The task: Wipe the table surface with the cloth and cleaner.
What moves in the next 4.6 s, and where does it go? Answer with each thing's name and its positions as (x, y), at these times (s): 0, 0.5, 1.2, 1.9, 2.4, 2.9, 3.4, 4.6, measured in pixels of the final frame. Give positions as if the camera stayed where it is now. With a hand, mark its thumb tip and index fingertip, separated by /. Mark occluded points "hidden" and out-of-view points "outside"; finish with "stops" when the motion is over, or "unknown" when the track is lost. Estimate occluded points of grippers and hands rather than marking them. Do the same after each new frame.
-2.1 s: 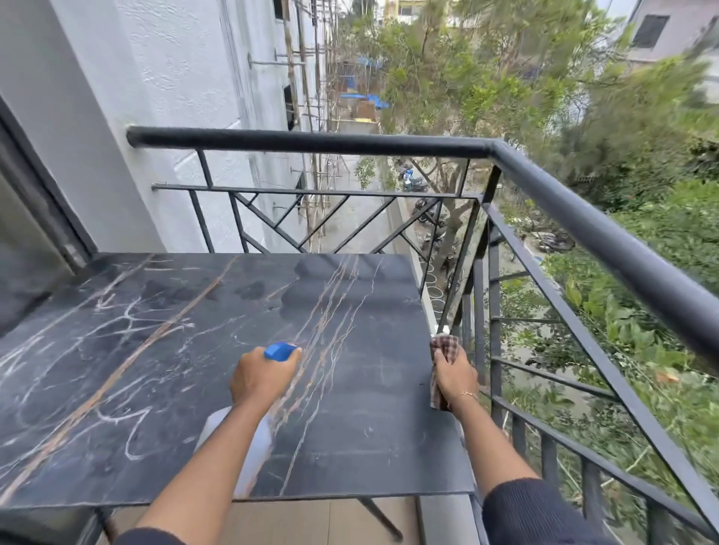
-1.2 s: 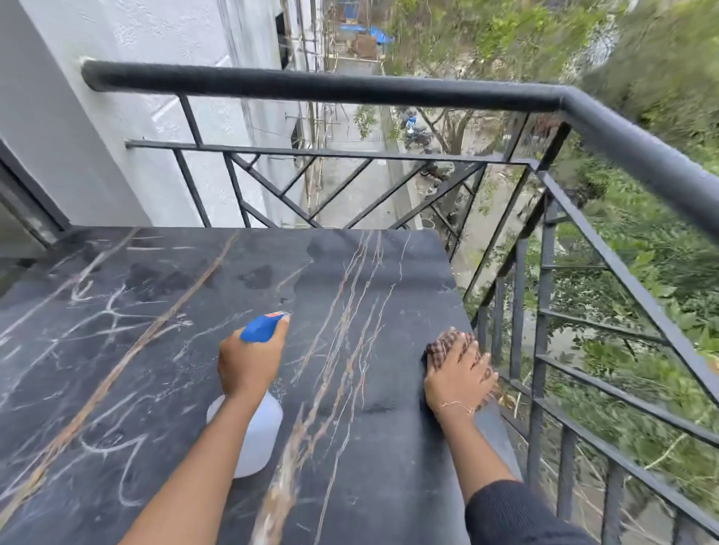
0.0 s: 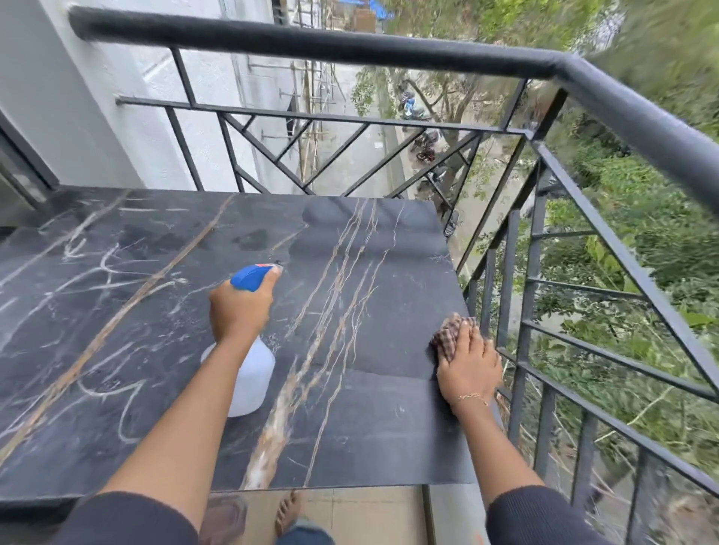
white spray bottle with blue nozzle: (247, 346) (240, 348) (242, 349) (244, 347) (302, 400) (351, 470) (228, 509) (207, 452)
brown checkered cloth: (455, 339) (291, 327) (333, 314) (301, 346) (515, 377) (537, 406) (500, 400) (393, 418)
left hand: (275, 262)/(268, 288) (266, 261)/(264, 277) (272, 266)/(268, 288) (273, 265)/(264, 285) (370, 330)/(359, 336) (446, 411)/(418, 413) (323, 415)/(300, 426) (274, 361)/(266, 376)
right hand: (444, 349)/(468, 323) (276, 339)/(282, 304) (330, 324)/(331, 290) (298, 358)/(294, 326) (519, 392)/(527, 363) (531, 404)/(540, 389) (498, 411)/(516, 384) (382, 437)/(395, 392)

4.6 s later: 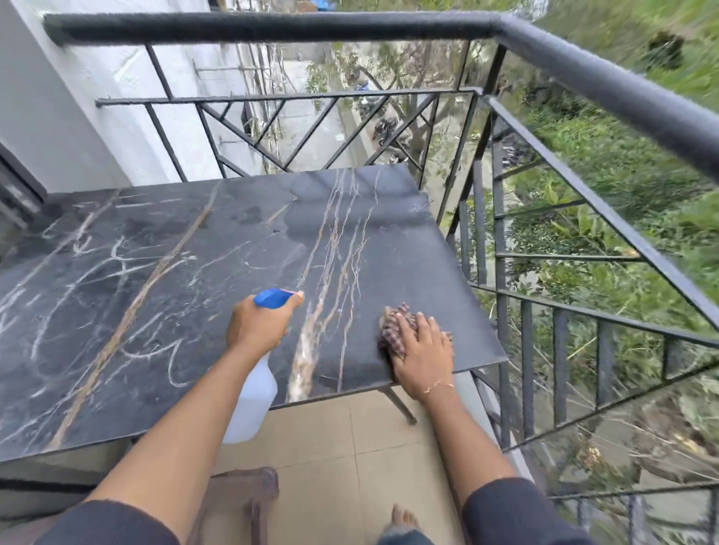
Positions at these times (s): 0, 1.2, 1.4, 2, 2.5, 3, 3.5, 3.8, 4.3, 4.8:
white spray bottle with blue nozzle: (256, 369) (256, 392) (257, 398) (204, 386) (190, 299) (236, 209) (216, 203) (185, 206) (172, 200) (165, 201)
brown checkered cloth: (402, 333) (462, 361) (439, 369) (308, 338) (304, 232) (330, 169) (330, 170) (332, 183) (337, 178) (232, 180)
left hand: (299, 289)/(292, 306) (300, 311)/(286, 327) (300, 315)/(287, 331) (238, 296)/(231, 315) (220, 215)/(215, 237) (255, 153)/(249, 173) (232, 151)/(222, 169) (199, 155)/(191, 172) (182, 145)/(177, 168) (170, 147)/(170, 166)
right hand: (395, 348)/(400, 312) (469, 387)/(470, 344) (432, 393)/(452, 353) (300, 327)/(303, 320) (295, 223)/(293, 216) (328, 159)/(325, 157) (327, 159)/(326, 156) (331, 172)/(342, 167) (319, 184)/(342, 166) (234, 187)/(231, 174)

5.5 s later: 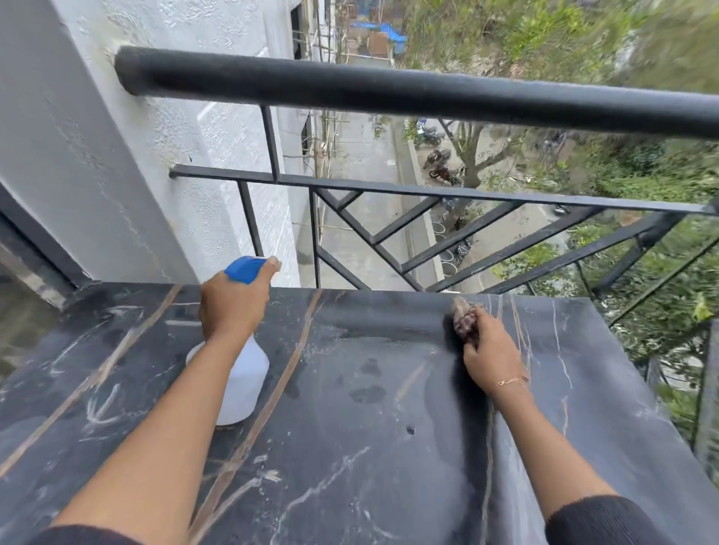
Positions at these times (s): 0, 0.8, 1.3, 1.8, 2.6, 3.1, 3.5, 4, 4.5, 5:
white spray bottle with blue nozzle: (239, 348) (241, 342) (238, 343) (236, 344) (280, 523) (205, 505) (174, 465) (166, 442) (169, 438) (179, 434)
brown checkered cloth: (467, 324) (346, 337) (446, 356) (288, 350) (520, 424) (489, 457) (490, 413) (419, 313) (386, 356) (368, 290)
left hand: (271, 253)/(266, 281) (276, 250)/(271, 272) (274, 251)/(261, 273) (267, 251)/(263, 268) (361, 398)/(345, 418) (283, 374)/(259, 402) (229, 336)/(215, 365) (194, 316)/(199, 347) (198, 316)/(198, 350) (201, 314)/(200, 343)
right hand: (472, 345)/(472, 309) (362, 349)/(336, 318) (453, 378)/(453, 338) (286, 341)/(283, 326) (531, 419)/(541, 388) (499, 452)/(526, 408) (468, 426)/(516, 400) (406, 321)/(435, 298) (381, 377)/(394, 341) (362, 301)/(375, 276)

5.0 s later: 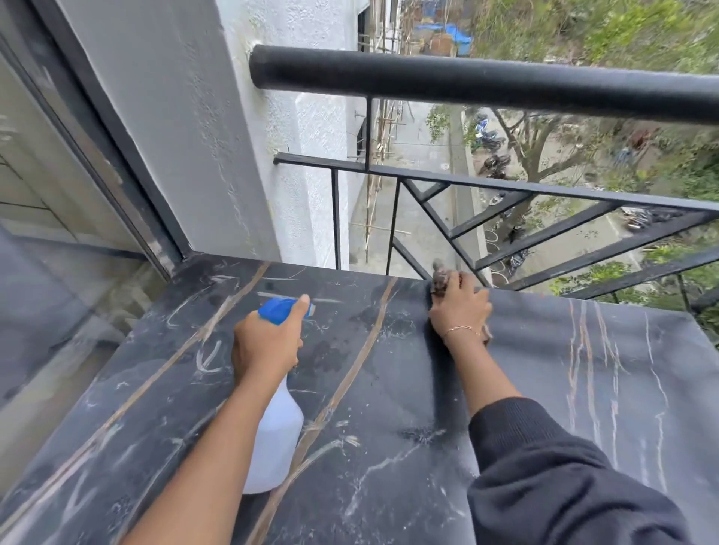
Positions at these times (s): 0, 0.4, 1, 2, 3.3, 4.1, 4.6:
white spray bottle with blue nozzle: (276, 400) (281, 404) (277, 410) (274, 424) outside outside outside
brown checkered cloth: (446, 288) (449, 343) (446, 368) (498, 445) outside outside (335, 473)
left hand: (301, 293)/(296, 319) (310, 296)/(305, 319) (316, 301)/(306, 334) (320, 313)/(315, 346) outside (307, 477)/(292, 515) (277, 475)/(279, 501)
right hand: (439, 298)/(454, 274) (458, 359)/(447, 323) (445, 391)/(459, 364) (465, 478)/(519, 444) outside outside/(582, 515) (328, 529)/(325, 444)

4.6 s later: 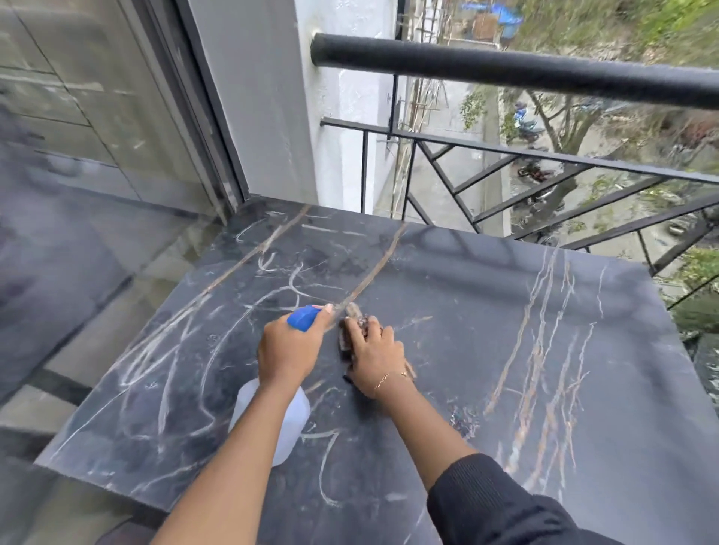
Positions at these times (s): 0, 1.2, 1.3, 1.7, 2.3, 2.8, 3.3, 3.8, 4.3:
white spray bottle with blue nozzle: (286, 391) (283, 396) (283, 398) (284, 400) (269, 398) (281, 408) (384, 526) outside outside
brown checkered cloth: (356, 334) (353, 352) (346, 369) (512, 428) (336, 377) (474, 446) (549, 487) (545, 515) (499, 514)
left hand: (325, 304)/(325, 321) (320, 304)/(315, 329) (321, 305)/(320, 328) (323, 309)/(323, 334) (300, 306)/(303, 334) (337, 325)/(335, 340) (451, 422)/(431, 441) (415, 483)/(409, 519) (319, 456)/(308, 499)
right hand: (349, 366)/(351, 316) (339, 381)/(347, 333) (343, 403)/(339, 348) (496, 452)/(521, 394) (323, 404)/(338, 351) (471, 431)/(484, 399) (558, 474)/(568, 441) (553, 500)/(570, 469) (494, 503)/(526, 457)

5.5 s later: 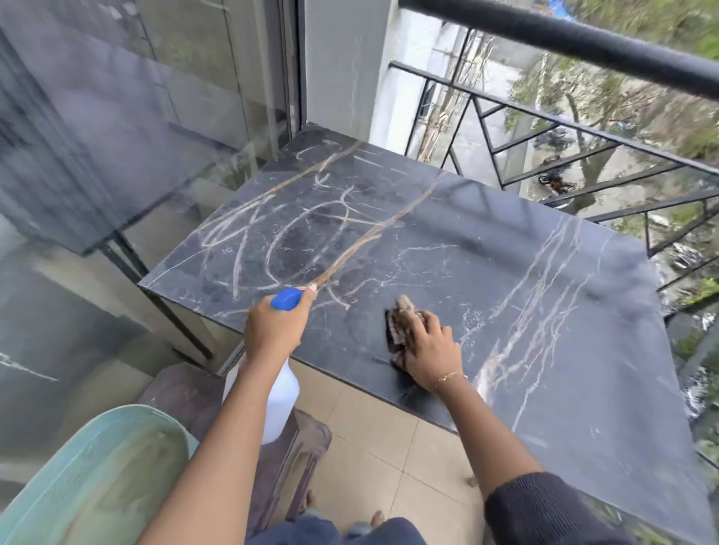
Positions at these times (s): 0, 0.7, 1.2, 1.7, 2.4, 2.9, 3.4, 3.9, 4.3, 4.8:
white spray bottle with blue nozzle: (275, 369) (271, 388) (311, 409) (308, 458) (293, 302) (382, 202) (383, 181) (342, 174) (343, 164) (340, 161)
brown checkered cloth: (403, 329) (383, 333) (462, 391) (470, 423) (393, 263) (477, 197) (476, 183) (474, 189) (472, 186) (381, 150)
left hand: (310, 282)/(301, 309) (314, 298)/(309, 324) (362, 322)/(357, 344) (368, 360)/(366, 386) (347, 220)/(343, 244) (426, 144)/(409, 166) (408, 129)/(395, 146) (368, 126)/(357, 146) (368, 115)/(358, 134) (359, 106)/(356, 125)
right hand: (403, 350)/(404, 307) (358, 351)/(387, 315) (452, 417)/(471, 365) (439, 440)/(482, 407) (393, 257)/(414, 229) (477, 186)/(492, 168) (475, 177)/(486, 160) (473, 190)/(490, 169) (463, 190)/(487, 175) (377, 164)/(381, 139)

